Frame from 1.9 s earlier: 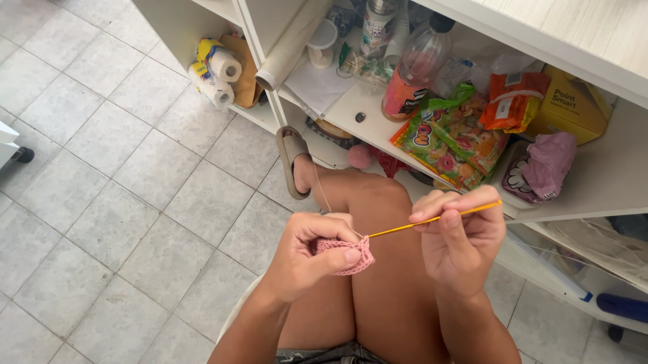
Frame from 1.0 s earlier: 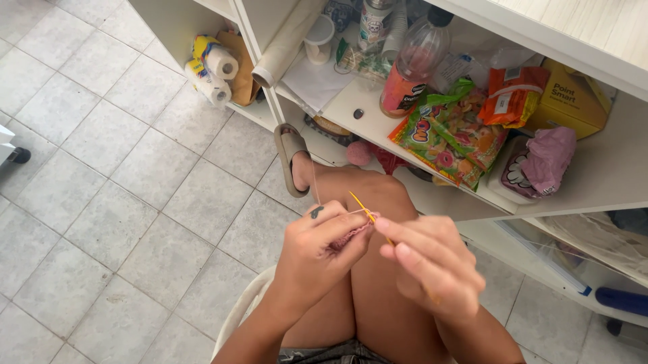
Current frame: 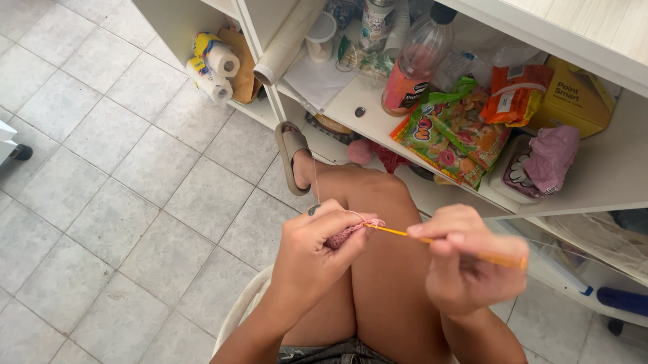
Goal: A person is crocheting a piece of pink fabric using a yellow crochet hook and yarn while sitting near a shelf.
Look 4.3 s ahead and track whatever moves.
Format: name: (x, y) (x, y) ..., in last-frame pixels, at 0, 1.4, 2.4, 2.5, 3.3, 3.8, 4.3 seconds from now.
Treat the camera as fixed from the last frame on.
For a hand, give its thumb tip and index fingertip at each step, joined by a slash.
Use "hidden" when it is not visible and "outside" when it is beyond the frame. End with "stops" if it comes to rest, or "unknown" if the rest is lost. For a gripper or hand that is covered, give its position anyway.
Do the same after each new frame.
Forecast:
pink crocheted fabric: (349, 234) (364, 220) (348, 242) (352, 237) (342, 255) (338, 236) (362, 239)
yellow crochet hook: (440, 244) (412, 257) (418, 211) (428, 217) (430, 222) (396, 209) (399, 200)
left hand: (368, 227)/(378, 217) (371, 215)/(372, 216) (373, 232)/(379, 239) (366, 224)/(376, 225) (358, 255)/(363, 257) (365, 229)/(367, 232) (356, 221)/(364, 228)
right hand: (441, 247)/(458, 245) (418, 267)/(425, 263) (438, 203)/(444, 204) (442, 213)/(451, 216) (446, 218)/(447, 216) (413, 200)/(420, 205) (391, 220)/(383, 215)

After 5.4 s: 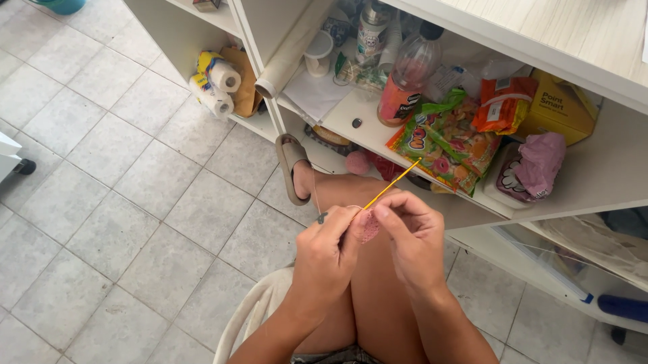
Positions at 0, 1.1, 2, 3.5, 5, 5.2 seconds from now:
pink crocheted fabric: (369, 226) (361, 226) (387, 227) (343, 254) (420, 209) (416, 216)
yellow crochet hook: (392, 184) (384, 190) (323, 189) (390, 251) (476, 219) (477, 218)
left hand: (363, 217)/(365, 215) (354, 216)/(360, 216) (383, 212)/(388, 220) (339, 237)/(342, 257) (414, 212)/(425, 217) (406, 203)/(418, 232)
right hand: (379, 207)/(376, 214) (371, 222)/(369, 211) (384, 218)/(383, 206) (374, 253)/(366, 251) (437, 206)/(431, 202) (443, 205)/(435, 200)

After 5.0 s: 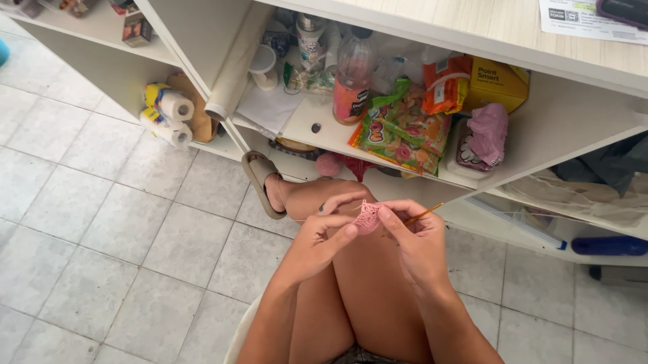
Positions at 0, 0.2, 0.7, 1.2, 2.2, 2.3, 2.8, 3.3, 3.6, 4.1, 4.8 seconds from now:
pink crocheted fabric: (367, 218) (363, 226) (366, 219) (374, 224) (346, 231) (344, 230) (346, 234) (348, 231) (349, 228) (350, 240) (348, 246)
yellow crochet hook: (420, 215) (422, 215) (426, 212) (431, 218) (406, 227) (400, 227) (399, 240) (395, 238) (393, 235) (392, 238) (416, 222)
left hand: (356, 226)/(372, 225) (345, 220)/(366, 242) (342, 232)/(348, 238) (367, 233)/(377, 237) (365, 228)/(369, 223) (362, 226)/(368, 224) (359, 228)/(362, 221) (355, 225)/(358, 218) (355, 223)/(358, 217) (369, 240)/(370, 229) (372, 241)/(379, 229)
right hand: (383, 210)/(378, 208) (389, 208)/(381, 205) (397, 201)/(391, 200) (398, 212)/(383, 213) (381, 235)/(376, 217) (391, 240)/(380, 211) (404, 243)/(397, 233) (398, 239)/(391, 230) (401, 236)/(390, 229) (388, 243)/(396, 236) (422, 219)/(423, 217)

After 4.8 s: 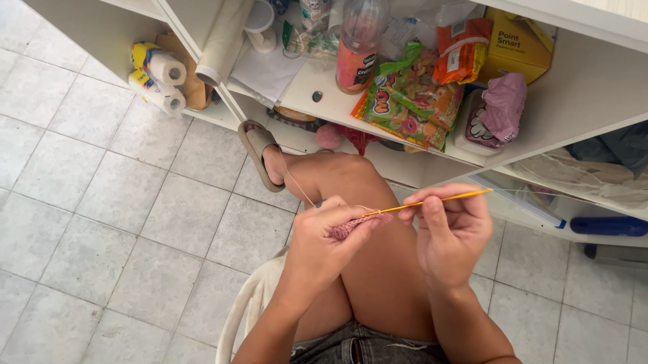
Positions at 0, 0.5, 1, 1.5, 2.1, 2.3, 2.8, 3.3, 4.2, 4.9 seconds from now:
pink crocheted fabric: (350, 226) (349, 226) (348, 229) (356, 220) (372, 216) (375, 216) (376, 206) (368, 230) (360, 223) (362, 265)
yellow crochet hook: (425, 202) (400, 214) (430, 201) (406, 263) (439, 208) (448, 195) (424, 228) (436, 207) (423, 240) (441, 222)
left hand: (377, 222)/(385, 209) (376, 223)/(378, 214) (377, 226)/(379, 214) (371, 213)/(381, 209) (387, 213)/(400, 206) (386, 212)/(400, 211) (375, 202)/(379, 192) (384, 228)/(396, 227) (366, 211)/(372, 199) (371, 266)/(379, 269)
right hand: (432, 200)/(434, 197) (403, 217)/(422, 219) (435, 195)/(447, 192) (397, 261)/(419, 267) (451, 210)/(460, 207) (462, 191)/(468, 190) (431, 230)/(431, 232) (450, 206)/(454, 204) (428, 246)/(434, 242) (454, 217)/(454, 213)

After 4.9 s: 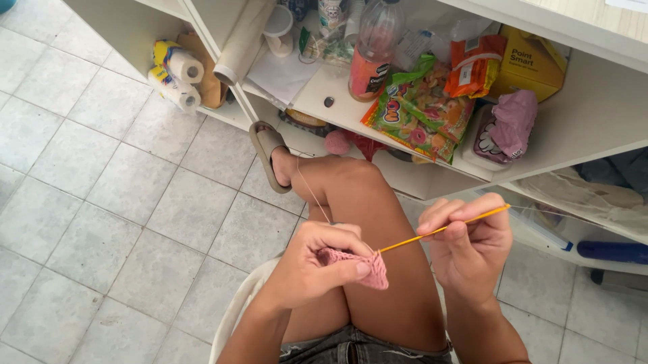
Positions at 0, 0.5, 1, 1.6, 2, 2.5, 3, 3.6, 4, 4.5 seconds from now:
pink crocheted fabric: (362, 266) (353, 249) (345, 237) (350, 238) (348, 236) (347, 230) (354, 238) (352, 231) (348, 243) (348, 259)
yellow crochet hook: (442, 230) (402, 218) (437, 240) (404, 238) (429, 216) (404, 268) (421, 231) (420, 244) (409, 232) (423, 213)
left hand: (372, 267)/(379, 271) (369, 245)/(380, 252) (364, 233)/(377, 230) (373, 233)/(378, 225) (367, 234)/(375, 224) (355, 221)/(362, 223) (365, 237)/(370, 227) (356, 221)/(359, 214) (367, 241)/(376, 229) (358, 252)/(364, 255)
right hand: (456, 225)/(456, 222) (414, 206)/(421, 212) (440, 239)/(454, 236) (413, 241)/(409, 241) (438, 213)/(445, 211) (398, 275)/(414, 271) (431, 235)/(441, 229) (425, 251)/(435, 243) (422, 237)/(430, 230) (434, 205)/(436, 204)

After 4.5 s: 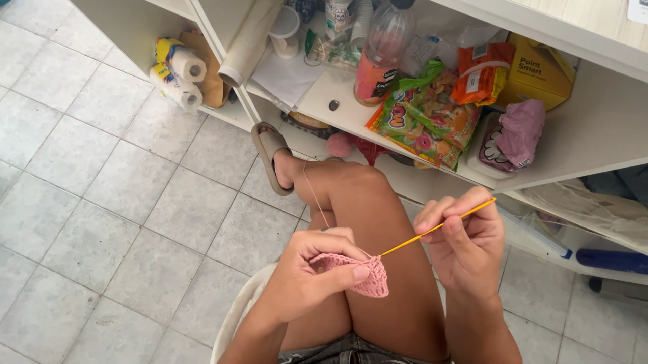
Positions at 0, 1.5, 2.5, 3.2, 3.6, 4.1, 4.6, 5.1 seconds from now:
pink crocheted fabric: (359, 273) (354, 256) (349, 244) (346, 234) (349, 240) (351, 249) (350, 257) (361, 269)
yellow crochet hook: (436, 227) (413, 218) (427, 223) (375, 248) (429, 224) (428, 246) (409, 242) (445, 227)
left hand: (370, 267)/(375, 269) (365, 251)/(373, 256) (367, 242)/(375, 235) (361, 230)/(365, 227) (358, 237)/(364, 230) (351, 231)/(363, 214) (374, 243)/(380, 222) (371, 260)/(375, 262)
right hand: (449, 219)/(450, 218) (425, 209)/(431, 214) (438, 219)/(442, 218) (376, 260)/(384, 261) (442, 224)/(447, 220) (440, 249)/(452, 248) (420, 250)/(429, 243) (459, 224)/(460, 220)

